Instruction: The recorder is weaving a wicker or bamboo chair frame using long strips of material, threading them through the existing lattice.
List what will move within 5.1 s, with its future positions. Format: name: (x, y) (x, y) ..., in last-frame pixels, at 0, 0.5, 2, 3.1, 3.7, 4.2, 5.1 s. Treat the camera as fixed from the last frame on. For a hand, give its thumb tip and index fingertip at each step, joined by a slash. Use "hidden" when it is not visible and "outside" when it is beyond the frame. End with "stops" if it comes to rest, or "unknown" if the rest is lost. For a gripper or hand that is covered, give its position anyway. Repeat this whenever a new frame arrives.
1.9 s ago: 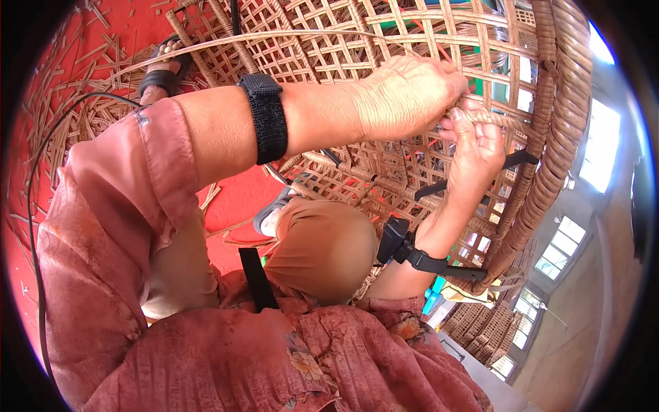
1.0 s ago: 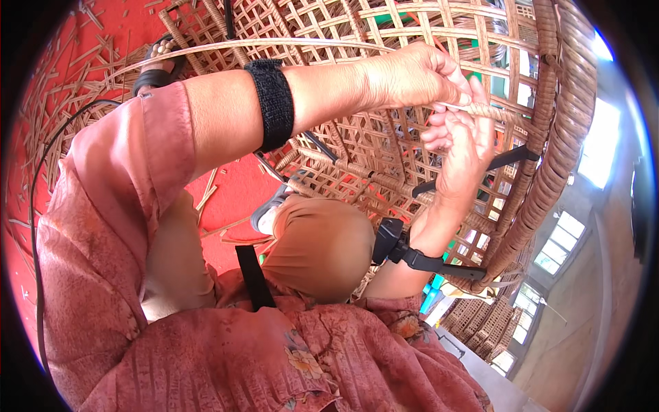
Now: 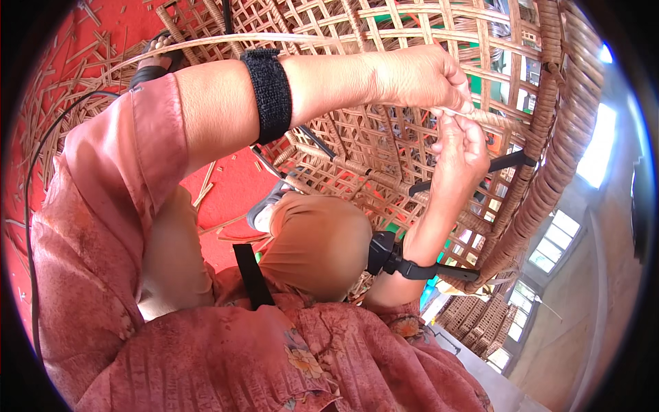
long wicker weaving strip: (273, 37) (416, 148) (455, 88) (295, 17) (374, 154) (358, 154) (318, 18)
left hand: (469, 108)/(464, 111) (457, 141)/(452, 107) (443, 75)/(438, 68) (454, 132)/(441, 107) (441, 90)/(448, 88) (444, 77)/(434, 54) (435, 106)/(440, 84)
right hand: (448, 117)/(446, 117) (354, 192)/(370, 175) (449, 100)/(463, 82) (390, 139)/(399, 144) (457, 91)/(447, 93) (442, 96)/(451, 79) (404, 131)/(413, 143)

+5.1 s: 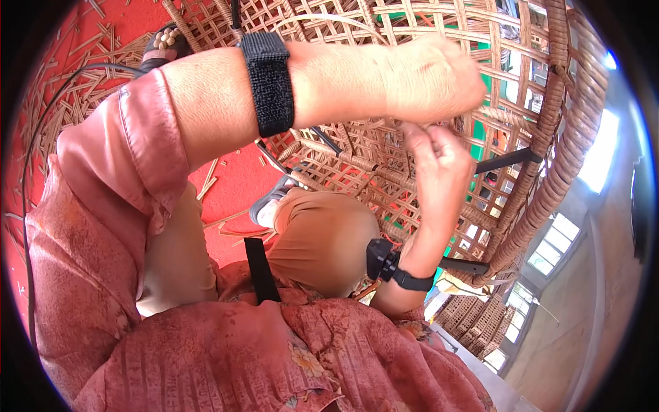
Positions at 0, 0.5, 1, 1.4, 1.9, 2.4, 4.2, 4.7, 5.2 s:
woven wicker chair frame: (386, 139) (386, 139) (420, 119) (453, 142) (477, 182) (459, 139) (491, 148) stops
long wicker weaving strip: (329, 18) (383, 189) (353, 188) (340, 181) (367, 194) (373, 160) (386, 153) (379, 112) (425, 97)
left hand: (441, 107)/(446, 86) (428, 89)/(429, 84) (393, 67)/(414, 62) (390, 90)/(407, 89) (434, 115)/(430, 108) (442, 101)/(439, 97) (443, 109)/(432, 94) (434, 97)/(432, 96) (433, 93)/(423, 85)
right hand: (411, 131)/(419, 143) (346, 292)/(351, 279) (338, 297)/(338, 283) (380, 227)/(398, 216) (434, 219)/(435, 214) (457, 176)/(463, 171) (420, 133)/(422, 137) (444, 115)/(439, 114) (438, 105)/(437, 102)

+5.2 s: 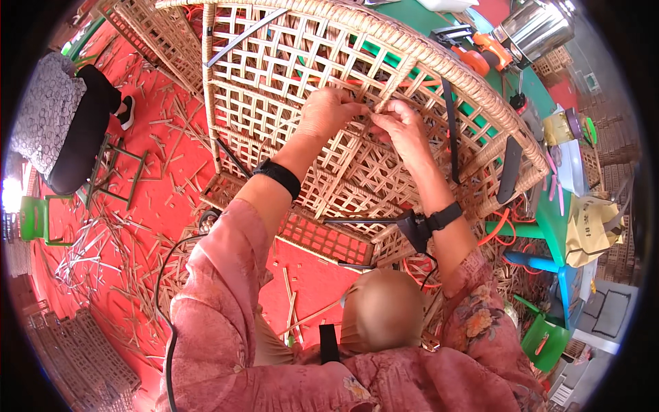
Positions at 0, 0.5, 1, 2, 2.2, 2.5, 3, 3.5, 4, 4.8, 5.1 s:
long wicker weaving strip: (360, 122) (322, 182) (372, 124) (380, 217) (378, 222) (336, 201) (331, 211) (325, 214) (327, 217) (378, 190) (362, 200)
left hand: (362, 108)/(351, 111) (366, 111)/(350, 118) (361, 116)/(344, 115) (369, 122)/(368, 125) (371, 125)/(371, 117) (363, 125)/(363, 123) (368, 128)/(369, 122) (361, 117)/(355, 113) (359, 114)/(354, 110) (371, 135)/(371, 128) (369, 132)/(371, 124)
right hand: (373, 115)/(374, 112) (377, 131)/(366, 117) (380, 133)/(383, 122) (446, 317)/(436, 319) (437, 330)/(430, 335) (399, 226)/(399, 214) (372, 112)/(371, 119) (373, 124)/(369, 116) (377, 134)/(367, 126) (343, 278)/(360, 268) (368, 159)/(375, 155)

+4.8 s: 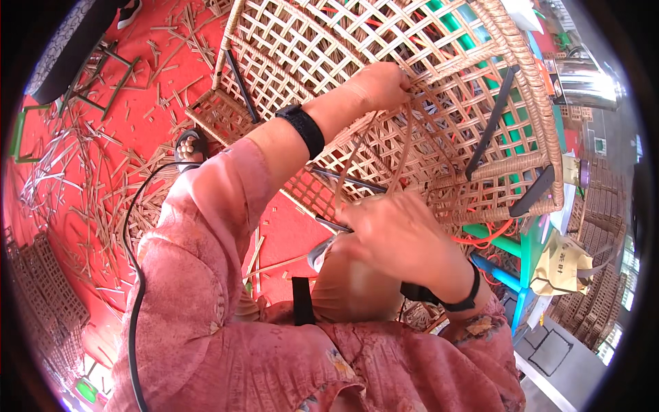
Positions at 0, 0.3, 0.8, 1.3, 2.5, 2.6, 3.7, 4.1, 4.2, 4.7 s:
long wicker weaving strip: (404, 154) (372, 159) (291, 42) (288, 40) (382, 173) (379, 172) (329, 71) (322, 67) (324, 67) (325, 62)
left hand: (406, 97)/(405, 90) (404, 94)/(407, 86) (401, 82)/(398, 77) (403, 79)/(389, 67) (399, 94)/(393, 94) (396, 93)/(391, 93) (397, 79)/(389, 66) stops
right hand: (349, 239)/(367, 232) (406, 119)/(409, 118) (410, 91)/(410, 85) (410, 100)/(403, 89) (410, 280)/(410, 277) (414, 263)/(414, 258) (406, 97)/(407, 90) (411, 102)/(406, 89) stops

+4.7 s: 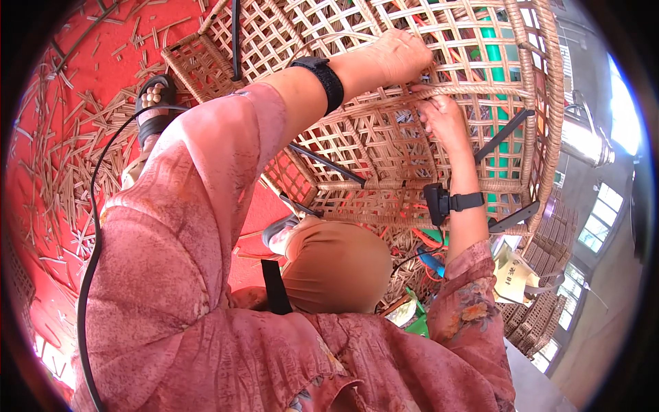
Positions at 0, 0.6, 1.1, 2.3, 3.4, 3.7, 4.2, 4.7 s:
long wicker weaving strip: (340, 36) (416, 98) (395, 144) (335, 145) (344, 105) (342, 109) (342, 153) (391, 181)
left hand: (411, 74)/(409, 60) (423, 77)/(421, 66) (414, 117)/(404, 105) (399, 87)/(393, 74) (409, 67)/(409, 60) (410, 72)/(407, 60) (409, 102)/(403, 95) (392, 99)/(386, 95)
right hand: (420, 102)/(413, 92) (414, 123)/(415, 123) (388, 154)/(389, 156) (416, 100)/(416, 101) (407, 105)/(406, 92) (409, 107)/(408, 107) (395, 142)/(400, 141) (402, 278)/(388, 279)

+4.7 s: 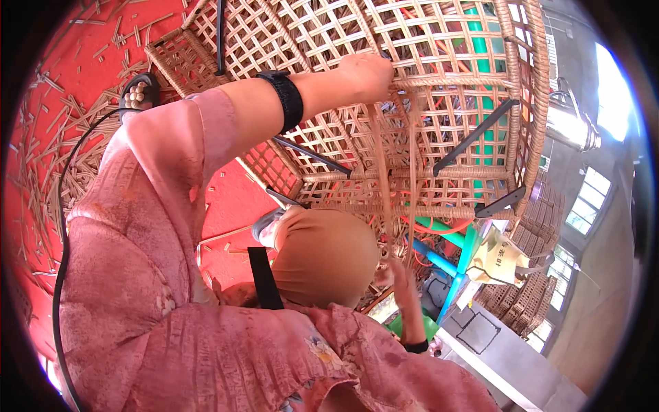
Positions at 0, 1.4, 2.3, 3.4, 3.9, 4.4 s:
long wicker weaving strip: (381, 170) (324, 134) (317, 139) (277, 160) (383, 172) (333, 147)
left hand: (381, 90)/(375, 86) (380, 87)/(382, 86) (367, 91)/(355, 90) (381, 88)/(374, 87) (368, 85)/(371, 90) (371, 76)/(372, 76)
right hand: (395, 265)/(380, 266) (382, 95)/(379, 93) (375, 102)/(375, 89) (399, 97)/(390, 107) (410, 262)/(390, 263) (378, 219)/(378, 211)

